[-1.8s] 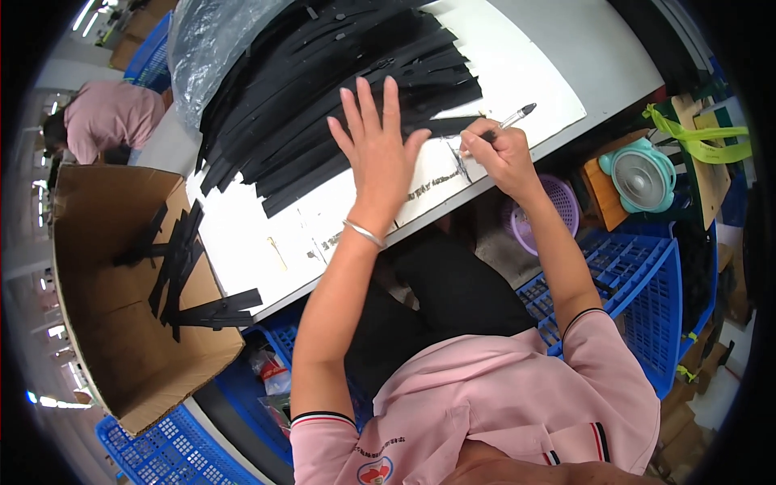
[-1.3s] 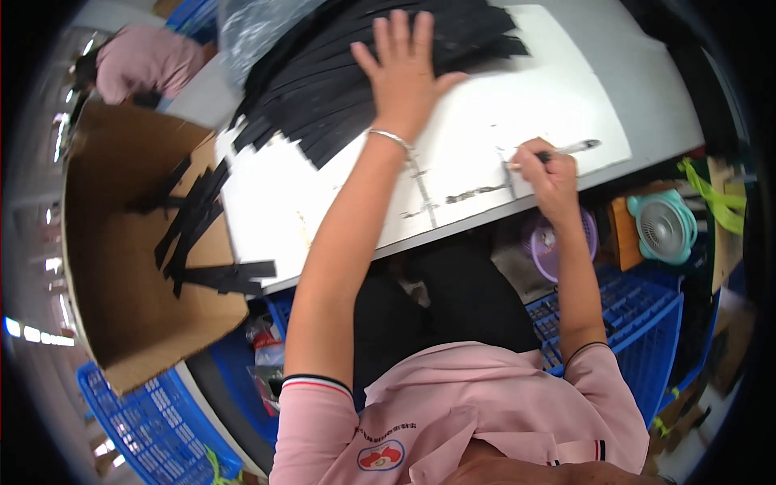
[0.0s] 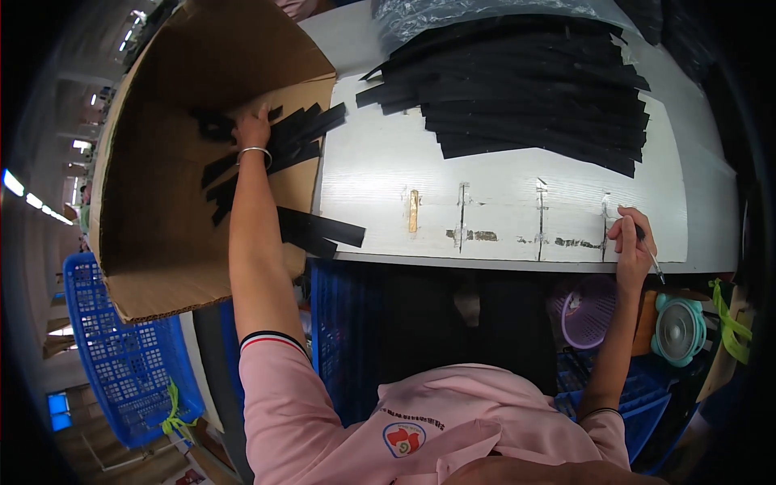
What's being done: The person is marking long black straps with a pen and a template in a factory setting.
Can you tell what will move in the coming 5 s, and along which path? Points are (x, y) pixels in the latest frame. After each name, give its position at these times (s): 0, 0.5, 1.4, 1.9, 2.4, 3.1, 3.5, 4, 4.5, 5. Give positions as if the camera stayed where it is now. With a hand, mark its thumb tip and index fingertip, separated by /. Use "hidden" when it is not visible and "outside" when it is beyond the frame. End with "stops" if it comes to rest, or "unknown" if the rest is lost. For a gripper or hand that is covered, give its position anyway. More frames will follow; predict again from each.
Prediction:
clear pen with black grip: (646, 249) (638, 231) (626, 189) (626, 188) (639, 219) (603, 257) (561, 282) (623, 266) (589, 284) (619, 274)
small bunch of black straps: (269, 152) (261, 174) (315, 186) (313, 192) (283, 206) stops
black zipper strap: (216, 124) (216, 124) (216, 124) (216, 124) (217, 121) (398, 140) (464, 198) (517, 220) (519, 223) (528, 215)
left hand: (262, 107)/(251, 113) (262, 136)/(254, 143) (277, 150)/(273, 149) (250, 161)/(248, 162) (235, 131)/(232, 131) (419, 176)/(404, 158) (499, 224)/(491, 206) (462, 197)/(460, 191) (421, 214)/(423, 209) (457, 240)/(445, 206)
right hand: (624, 217)/(618, 208) (617, 205)/(610, 196) (617, 174)/(609, 168) (618, 178)/(610, 172) (620, 198)/(613, 191) (585, 221)/(586, 209) (522, 259)/(539, 236) (606, 246)/(613, 225) (594, 245)/(607, 235) (617, 242)/(625, 227)

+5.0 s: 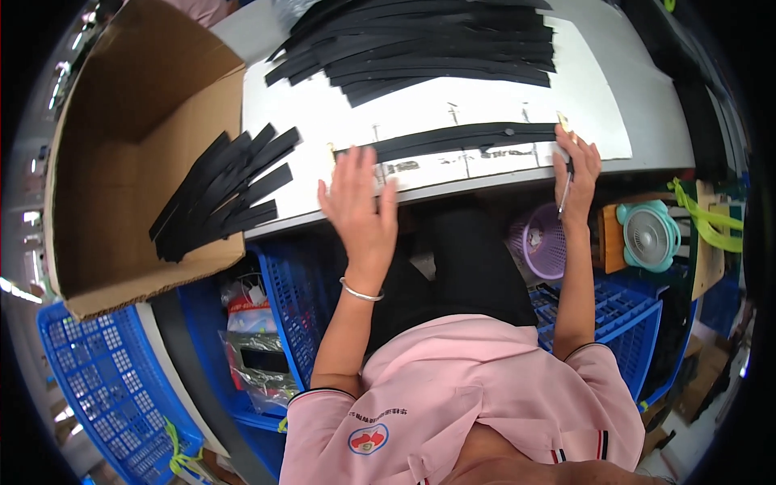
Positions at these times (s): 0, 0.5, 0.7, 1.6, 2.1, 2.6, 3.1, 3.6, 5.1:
clear pen with black grip: (566, 184) (574, 183) (577, 174) (423, 131) (423, 132) (465, 172) (507, 165) (503, 126) (553, 193)
left hand: (387, 182)/(365, 150) (403, 190)/(379, 154) unknown
right hand: (555, 154)/(559, 138) (559, 152)/(563, 135) (555, 136)/(554, 120) (390, 139)/(394, 141) (394, 149)/(400, 156) (439, 144)/(435, 131) (475, 144)/(474, 127) (470, 126)/(467, 123) (531, 150)/(536, 135)

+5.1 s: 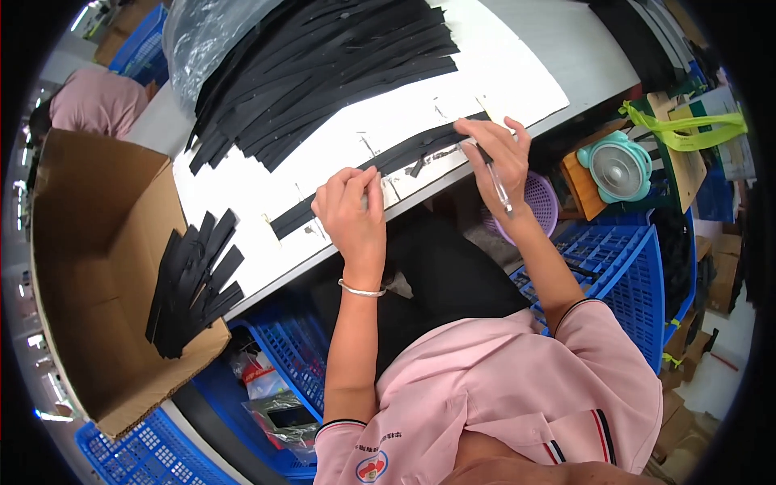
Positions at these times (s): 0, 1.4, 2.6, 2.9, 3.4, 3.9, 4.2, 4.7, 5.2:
clear pen with black grip: (495, 179) (484, 105) (476, 105) (515, 102) (518, 101) (516, 99) (502, 131) (497, 179) (510, 163)
black zipper strap: (380, 164) (380, 165) (365, 169) (375, 167) (350, 112) stops
black zipper strap: hidden hidden hidden hidden hidden (196, 264) (294, 207) (375, 169) (378, 169)
left hand: (377, 179)/(374, 173) (435, 143)/(432, 138) (434, 140)/(430, 135) (437, 164)/(424, 140) (380, 131)/(364, 113) (214, 233)/(211, 228) (347, 166)/(345, 155) (382, 178)/(379, 161) (332, 236)/(304, 212)
right hand: (458, 144)/(456, 128) (452, 116)/(450, 116) (448, 123)/(451, 128) (479, 109)/(476, 117) (483, 100)/(476, 110) (474, 100)/(466, 104) (469, 104)/(465, 89) (478, 144)/(473, 121) (490, 133)/(484, 115)

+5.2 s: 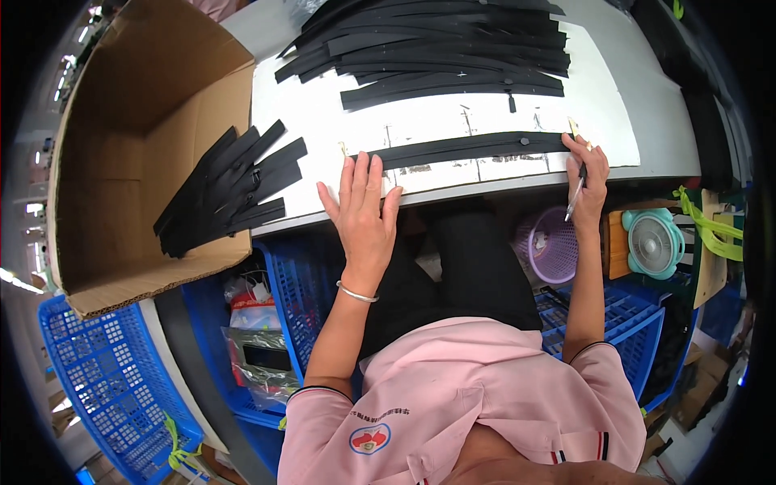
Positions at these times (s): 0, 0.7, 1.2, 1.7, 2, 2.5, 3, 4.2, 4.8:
clear pen with black grip: (576, 192) (440, 130) (441, 129) (446, 133) (517, 123) (511, 123) (512, 127) (570, 121) (567, 126)
right hand: (568, 158)/(569, 141) (402, 139)/(402, 140) (403, 142)/(406, 147) (411, 146)/(411, 157) (482, 122)/(478, 132) (476, 123)/(478, 131) (480, 131)/(480, 145) (544, 118)/(537, 130) (541, 128)/(538, 140)

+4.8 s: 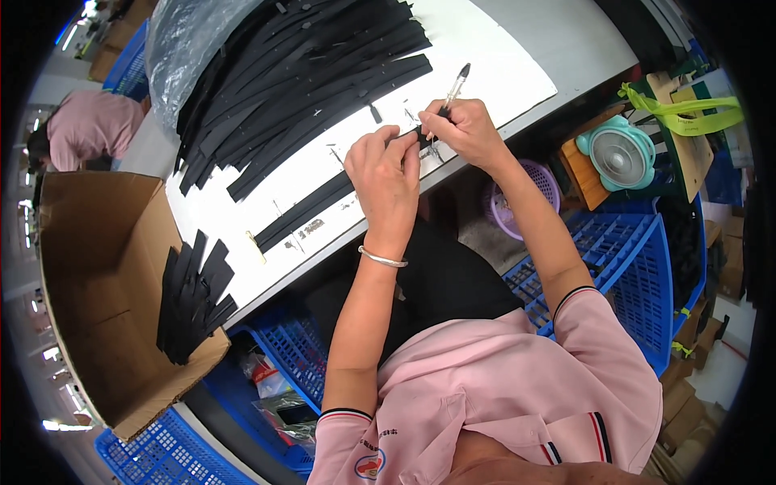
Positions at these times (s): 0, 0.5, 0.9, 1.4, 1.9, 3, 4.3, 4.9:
clear pen with black grip: (451, 97) (448, 97) (486, 91) (485, 88) (480, 98) (493, 165) (324, 180) (327, 176)
black zipper strap: (352, 181) (346, 179) (342, 136) (335, 124) stops
black zipper strap: hidden hidden hidden hidden (264, 231) (357, 168) stops
left hand: (415, 147)/(411, 139) (412, 150)/(406, 135) (396, 146)/(374, 118) (245, 241)/(230, 230) (316, 182)/(313, 174) (322, 237)/(285, 218) (334, 236)/(289, 221) (332, 238)/(289, 222)
right hand: (422, 116)/(427, 128) (423, 117)/(426, 129) (448, 104)/(445, 120) (445, 99)/(442, 114) (439, 95)/(431, 95) (473, 130)/(467, 110) (295, 201)/(301, 196) (306, 203)/(314, 210)

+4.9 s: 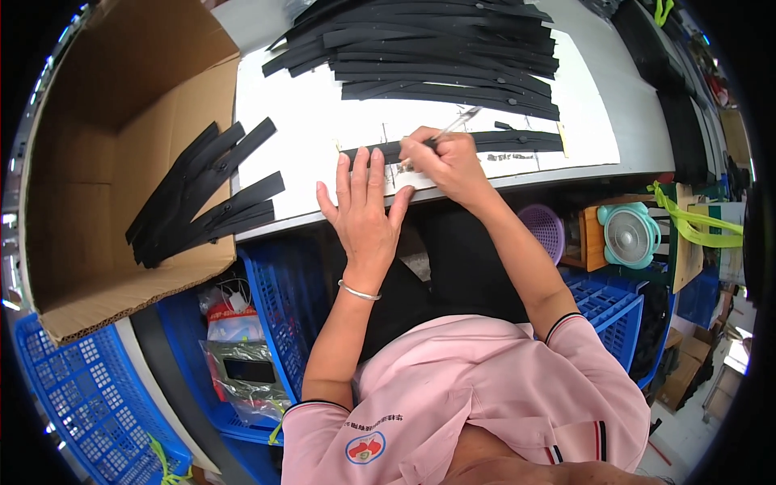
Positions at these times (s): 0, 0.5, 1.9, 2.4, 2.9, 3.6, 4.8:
clear pen with black grip: (445, 131) (514, 124) (570, 127) (555, 128) (553, 129) (579, 135) (584, 147)
black zipper strap: (455, 143) (453, 145) (453, 145) (447, 148) (445, 148) (449, 108) (454, 107)
left hand: (408, 190)/(377, 154) (428, 191)/(399, 149) (471, 181)/(464, 148) (518, 148)/(517, 139) (513, 150)/(513, 138) (470, 137)/(459, 106) (499, 137)/(498, 130)
right hand: (412, 143)/(411, 155) (479, 120)/(474, 133) (541, 118)/(532, 129) (531, 121)/(525, 131) (528, 129)/(525, 141) (554, 125)/(544, 133) (553, 122)/(542, 120)

